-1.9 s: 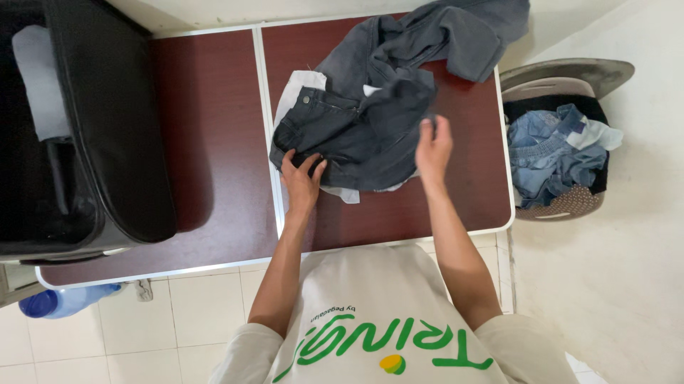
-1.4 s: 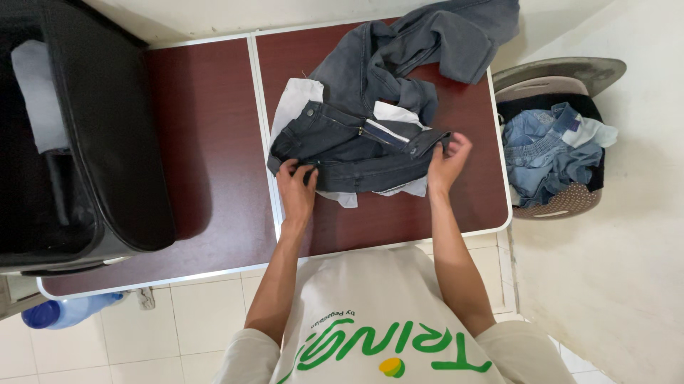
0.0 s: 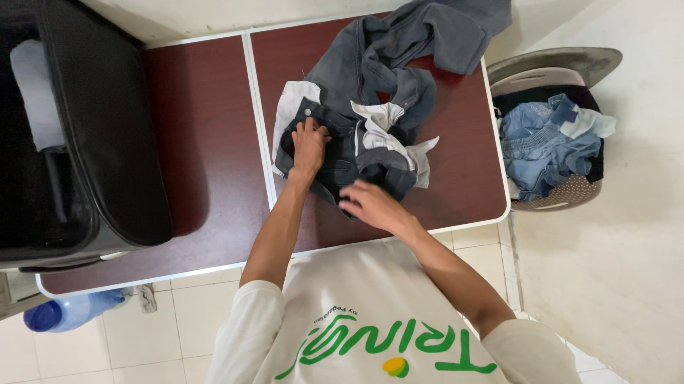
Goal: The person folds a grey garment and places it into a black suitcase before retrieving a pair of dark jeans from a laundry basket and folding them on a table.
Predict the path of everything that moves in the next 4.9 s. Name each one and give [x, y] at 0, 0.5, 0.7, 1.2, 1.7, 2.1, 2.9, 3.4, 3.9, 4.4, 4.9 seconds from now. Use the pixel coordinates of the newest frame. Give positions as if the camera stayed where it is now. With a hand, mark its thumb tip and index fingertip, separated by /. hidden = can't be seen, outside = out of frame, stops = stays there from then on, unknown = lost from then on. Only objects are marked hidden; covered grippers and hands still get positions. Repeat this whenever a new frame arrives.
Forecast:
dark grey jeans: [374, 98] [379, 101] [385, 98] [380, 95] [379, 96] [383, 99] [388, 102] [392, 104] [393, 107] [393, 103] [393, 101]
left hand: [327, 138]/[326, 134] [326, 118]/[322, 121] [332, 118]/[328, 122] [320, 117]/[318, 121] [319, 115]/[319, 116] [325, 133]/[334, 125] [340, 132]/[344, 117] [333, 124]/[338, 112] [337, 127]/[339, 118] [336, 128]/[339, 116] [321, 107]/[325, 102]
right hand: [344, 206]/[343, 197] [393, 135]/[410, 101] [382, 132]/[408, 92] [391, 121]/[404, 101] [401, 97]/[414, 93] [352, 138]/[358, 138] [347, 173]/[357, 160] [357, 226]/[361, 212] [344, 149]/[354, 138] [348, 142]/[352, 144] [364, 149]/[370, 150]

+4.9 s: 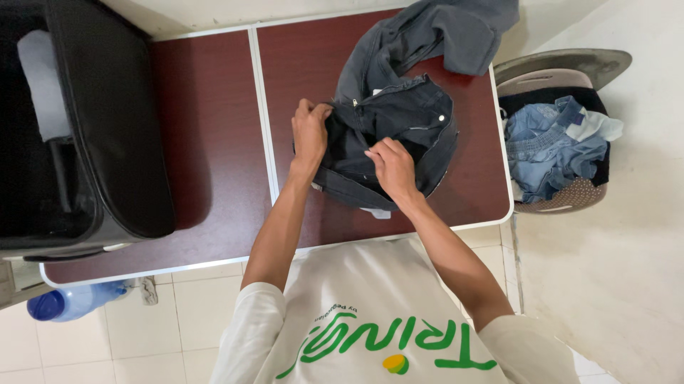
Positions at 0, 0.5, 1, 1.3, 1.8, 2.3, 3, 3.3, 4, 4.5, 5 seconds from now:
dark grey jeans: [398, 107] [398, 106] [406, 107] [401, 106] [404, 106] [407, 104] [413, 108] [414, 107] [404, 113] stops
left hand: [325, 111]/[329, 106] [304, 117]/[314, 106] [351, 143]/[344, 139] [349, 144]/[349, 136] [356, 148]/[345, 138] [356, 137]/[355, 135] [340, 136]/[337, 133] [336, 138]/[339, 136] [320, 165]/[327, 162] [333, 149]/[324, 144] [349, 142]/[347, 126]
right hand: [367, 154]/[373, 155] [412, 154]/[417, 155] [380, 158]/[376, 148] [366, 147]/[360, 142] [367, 147]/[369, 143] [375, 136]/[381, 134] [391, 141]/[399, 140] [367, 132]/[374, 119] [378, 94]/[378, 93] [359, 125]/[368, 120] [358, 144]/[358, 142]

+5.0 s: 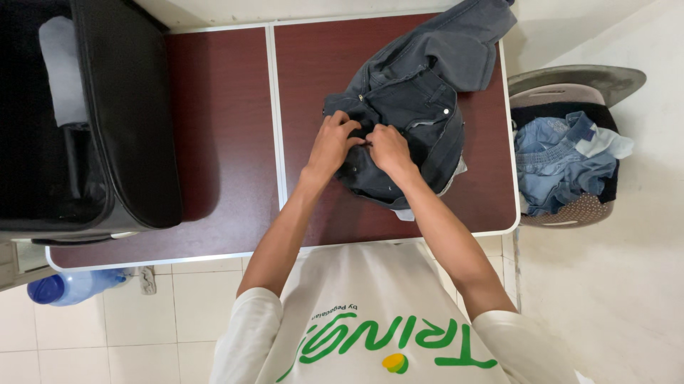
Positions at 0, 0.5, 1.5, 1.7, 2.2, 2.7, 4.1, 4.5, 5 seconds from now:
dark grey jeans: [415, 111] [416, 107] [416, 111] [413, 110] [403, 109] [400, 105] [408, 107] [407, 104] [402, 109]
left hand: [360, 141]/[359, 125] [340, 113]/[337, 109] [347, 117]/[344, 110] [365, 136]/[362, 133] [362, 162]/[357, 160] [335, 145]/[335, 135] [349, 140]/[354, 130] [341, 132]/[346, 128] [327, 104]/[326, 105]
right hand: [368, 144]/[368, 142] [381, 125]/[383, 124] [387, 140]/[377, 135] [380, 140]/[367, 133] [369, 139]/[368, 121] [360, 140]/[362, 140] [369, 136]/[365, 130] [361, 143]/[364, 134] [372, 137]/[372, 136]

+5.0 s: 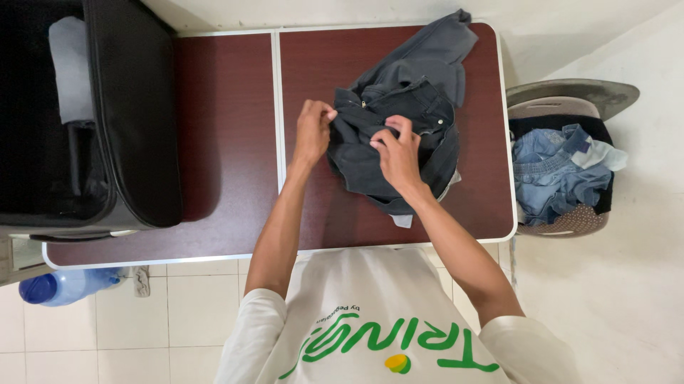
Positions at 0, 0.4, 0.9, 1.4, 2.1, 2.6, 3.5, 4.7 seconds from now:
left hand: [331, 110]/[329, 112] [316, 117]/[316, 121] [354, 142]/[355, 139] [355, 131]/[349, 132] [360, 115]/[351, 111] [365, 161]/[362, 154] [351, 174]/[348, 171] [354, 147]/[354, 147]
right hand: [374, 144]/[375, 143] [391, 155]/[394, 153] [364, 154]/[361, 146] [363, 153]/[366, 153] [393, 163]/[399, 160] [375, 158]/[373, 142] [402, 110]/[403, 107] [375, 153]/[375, 150]

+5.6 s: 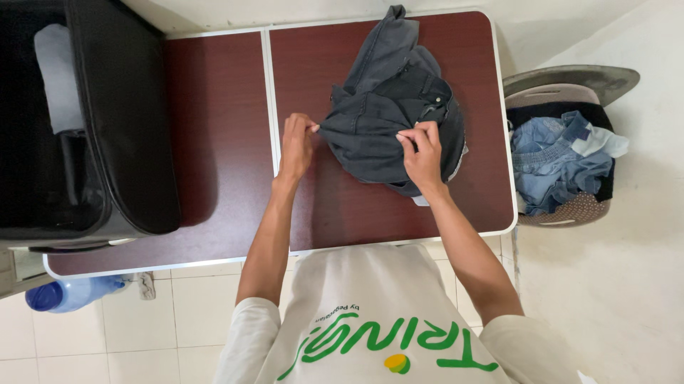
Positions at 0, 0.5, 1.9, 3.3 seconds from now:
left hand: [313, 126]/[313, 125] [357, 143]/[360, 134] [371, 129]/[369, 124] [363, 149]/[362, 149]
right hand: [399, 136]/[403, 134] [368, 151]/[369, 140] [378, 164]/[369, 151] [380, 132]/[383, 132]

